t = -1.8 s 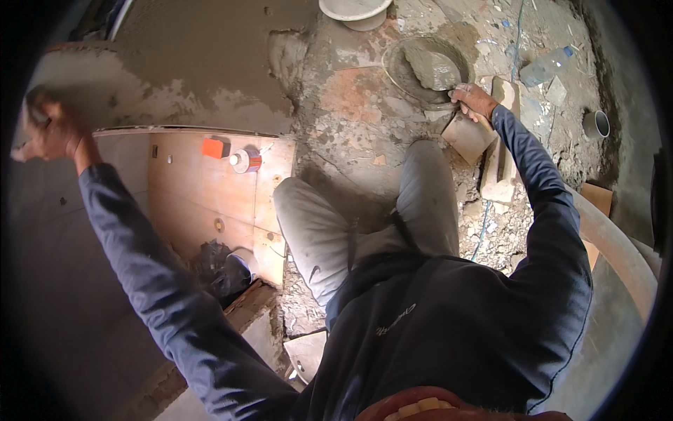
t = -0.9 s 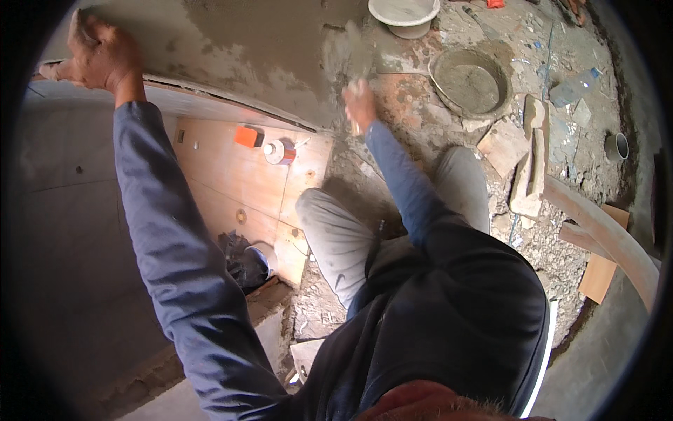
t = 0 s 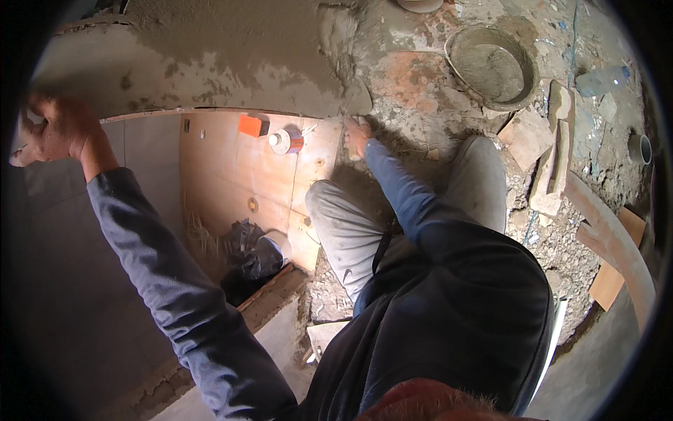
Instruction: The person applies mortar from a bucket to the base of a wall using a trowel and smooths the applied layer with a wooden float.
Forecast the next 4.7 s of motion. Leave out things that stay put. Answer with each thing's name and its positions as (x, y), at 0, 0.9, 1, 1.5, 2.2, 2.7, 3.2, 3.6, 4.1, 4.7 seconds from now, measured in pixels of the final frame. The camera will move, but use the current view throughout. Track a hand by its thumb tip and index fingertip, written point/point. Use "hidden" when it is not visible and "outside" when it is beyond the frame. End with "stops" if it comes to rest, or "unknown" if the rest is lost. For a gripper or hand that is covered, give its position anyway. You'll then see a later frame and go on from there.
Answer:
steel trowel with wooden handle: (356, 103) (400, 41) (456, 27) (502, 72) (510, 74) (411, 74) (366, 66) (425, 44) (403, 82) (376, 93)
right hand: (353, 118)/(350, 122) (384, 80)/(396, 68) (444, 66)/(453, 51) (512, 76)/(517, 72) (516, 91)/(518, 107) (420, 91)/(407, 96) (351, 81)/(368, 75) (411, 71)/(419, 60) (404, 105)/(405, 99) (373, 107)/(372, 108)

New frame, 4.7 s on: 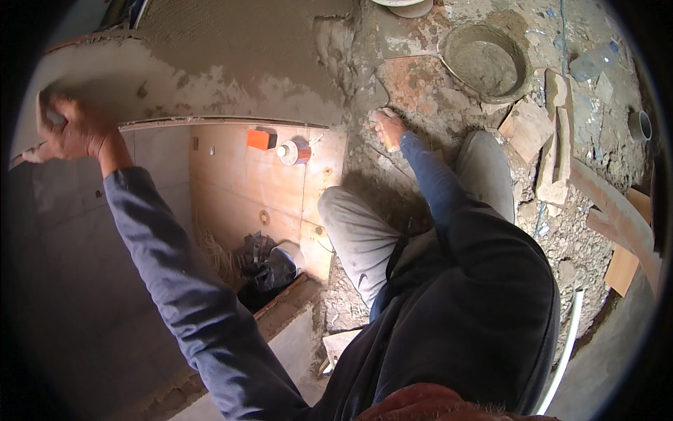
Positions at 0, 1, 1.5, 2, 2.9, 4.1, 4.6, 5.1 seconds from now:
steel trowel with wooden handle: (376, 99) (424, 77) (357, 96) (347, 92) (347, 91) (501, 62) (497, 76) (469, 71)
wooden float: (46, 114) (51, 107) hidden hidden (43, 134) hidden (59, 112) (56, 109)
right hand: (375, 113)/(374, 114) (427, 99)/(427, 97) (360, 113)/(368, 117) (346, 120)/(351, 116) (351, 114)/(359, 116) (522, 79)/(522, 67) (501, 94)/(506, 99) (473, 91)/(470, 91)

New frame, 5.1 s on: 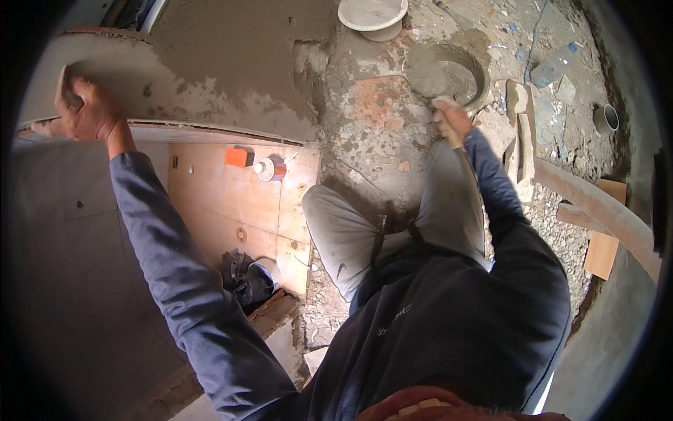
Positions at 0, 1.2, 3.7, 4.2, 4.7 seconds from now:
steel trowel with wooden handle: (431, 86) (392, 64) (458, 87) (415, 81) (327, 58)
wooden float: (66, 93) (69, 89) (66, 109) (69, 94) (68, 97)
left hand: (78, 76)/(73, 67) (79, 72)/(72, 63) (74, 92)/(72, 95) (78, 83)/(69, 77) (76, 83)/(72, 71)
right hand: (435, 104)/(433, 105) (393, 82)/(395, 82) (465, 102)/(467, 103) (424, 94)/(420, 102) (314, 81)/(323, 75)

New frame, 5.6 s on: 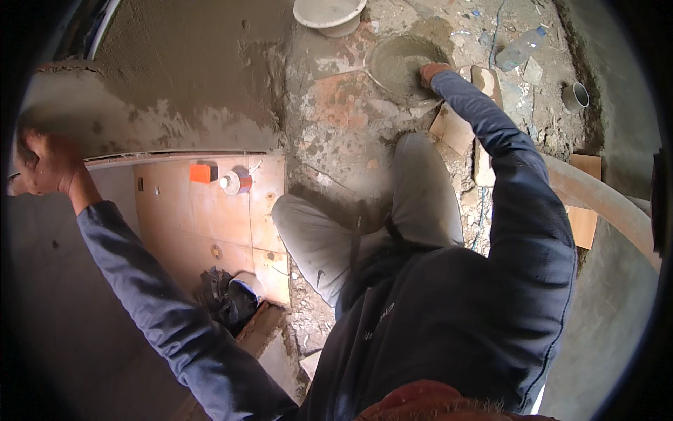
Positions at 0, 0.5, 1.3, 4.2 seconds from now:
steel trowel with wooden handle: (413, 72) (413, 82) (398, 71) (413, 80)
right hand: (423, 80)/(426, 77) (425, 100)/(429, 106) (408, 82)/(396, 88) (421, 91)/(430, 100)

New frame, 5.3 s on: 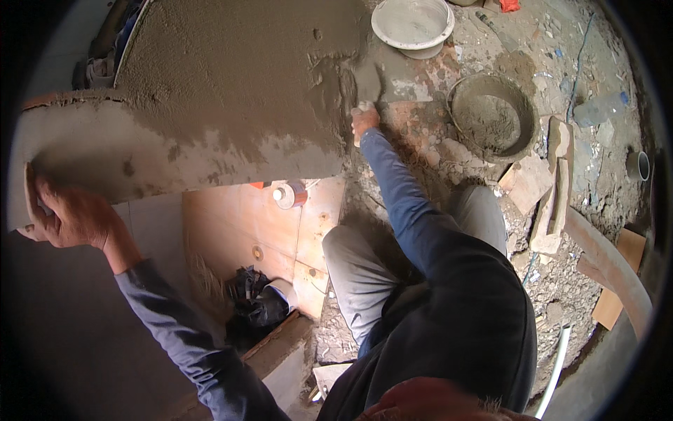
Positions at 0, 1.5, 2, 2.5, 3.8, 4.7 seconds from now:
steel trowel with wooden handle: (367, 86) (363, 112) (495, 103) (499, 133) (400, 47) (371, 107)
wooden float: (35, 196) (42, 183) hidden hidden (42, 187) (27, 201)
left hand: (39, 181)/(35, 166) (46, 168)/(41, 154) unknown
right hand: (360, 109)/(371, 105) (377, 129)/(378, 127) (519, 110)/(519, 107) (514, 144)/(518, 140) (373, 93)/(388, 80) (373, 129)/(375, 132)

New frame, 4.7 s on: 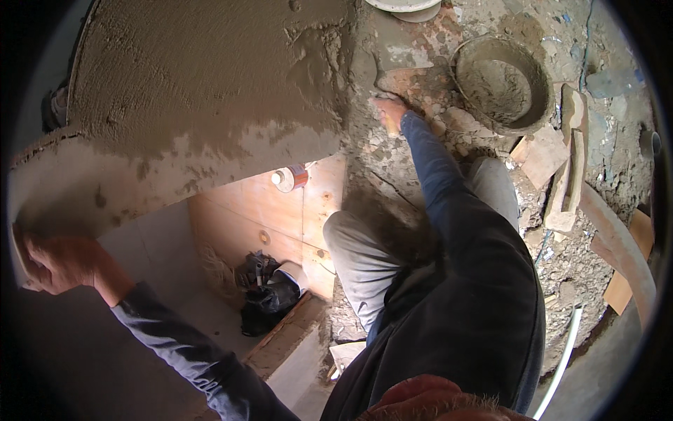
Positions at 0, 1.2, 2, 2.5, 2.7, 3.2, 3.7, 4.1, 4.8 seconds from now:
steel trowel with wooden handle: (367, 77) (378, 74) (367, 89) (429, 87) (364, 111) (365, 114) (347, 135) (359, 123) (351, 108)
wooden float: hidden (25, 247) (25, 241) (28, 232) (29, 221) (28, 228) (28, 239) (28, 235) (24, 228)
right hand: (370, 100)/(374, 104) (377, 101)/(386, 88) (363, 111)/(373, 101) (388, 123)/(406, 109) (361, 149)/(369, 135) (373, 137)/(378, 130) (349, 159)/(350, 157) (367, 143)/(370, 150) (353, 122)/(358, 129)

